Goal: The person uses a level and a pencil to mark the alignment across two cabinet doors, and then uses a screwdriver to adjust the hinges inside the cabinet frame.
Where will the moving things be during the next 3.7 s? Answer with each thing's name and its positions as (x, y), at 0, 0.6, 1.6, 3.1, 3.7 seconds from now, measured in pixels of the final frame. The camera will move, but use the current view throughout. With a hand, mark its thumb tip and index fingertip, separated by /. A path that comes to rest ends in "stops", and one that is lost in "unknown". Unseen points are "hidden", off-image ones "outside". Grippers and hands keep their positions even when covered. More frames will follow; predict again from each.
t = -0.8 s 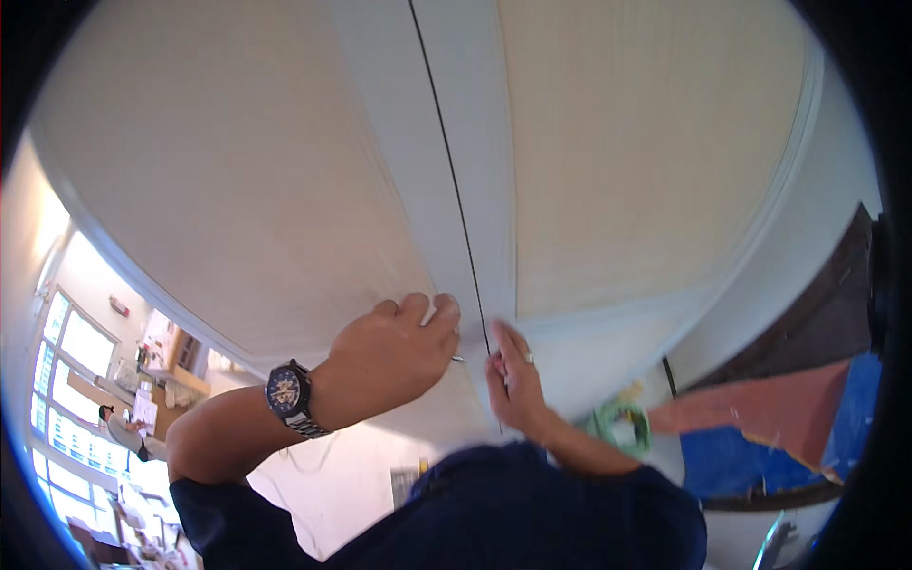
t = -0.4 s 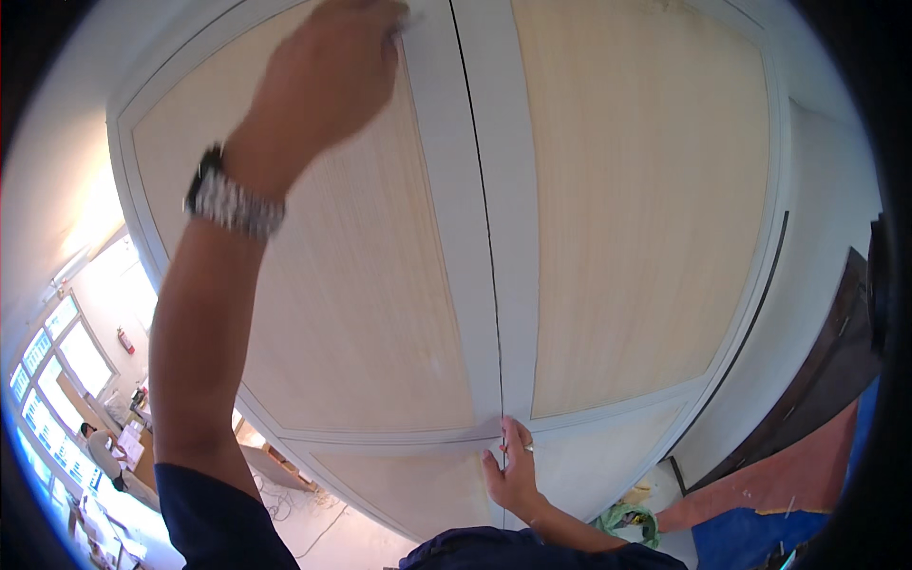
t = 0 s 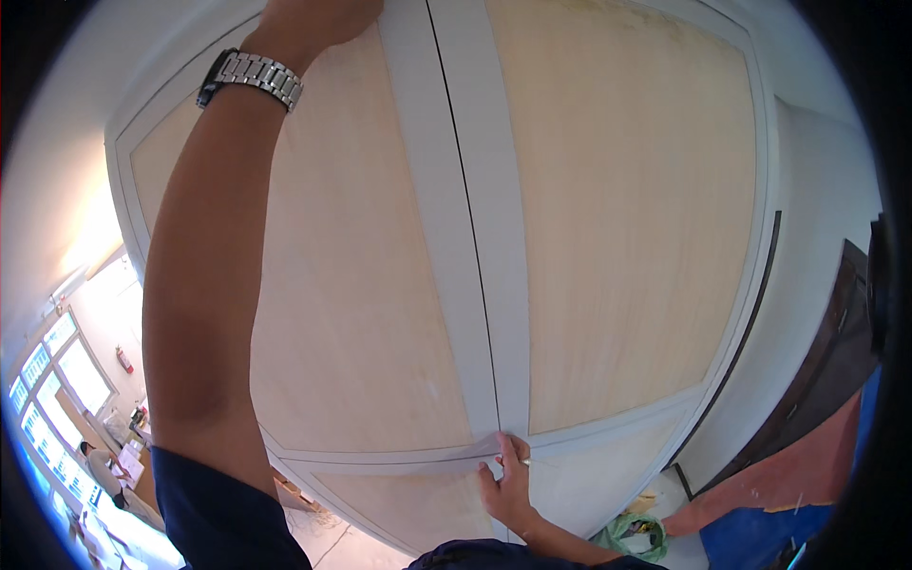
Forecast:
wood-panel cabinet door with white border: (620, 221) (620, 221) (593, 342) (817, 418) (831, 384)
wood-panel cabinet door with white border: (328, 256) (328, 256) (298, 310) (378, 341) (378, 341)
red pencil: (500, 459) (498, 447) (531, 378) hidden hidden
small metal screwdriver: hidden hidden hidden (541, 409) (626, 375)
left hand: outside (473, 264)/(490, 251) (448, 445)/(460, 429) (508, 405)/(512, 401) (626, 391)/(617, 386)
right hand: (484, 466)/(500, 435) (495, 461)/(494, 436) (480, 414)/(474, 394) outside unknown

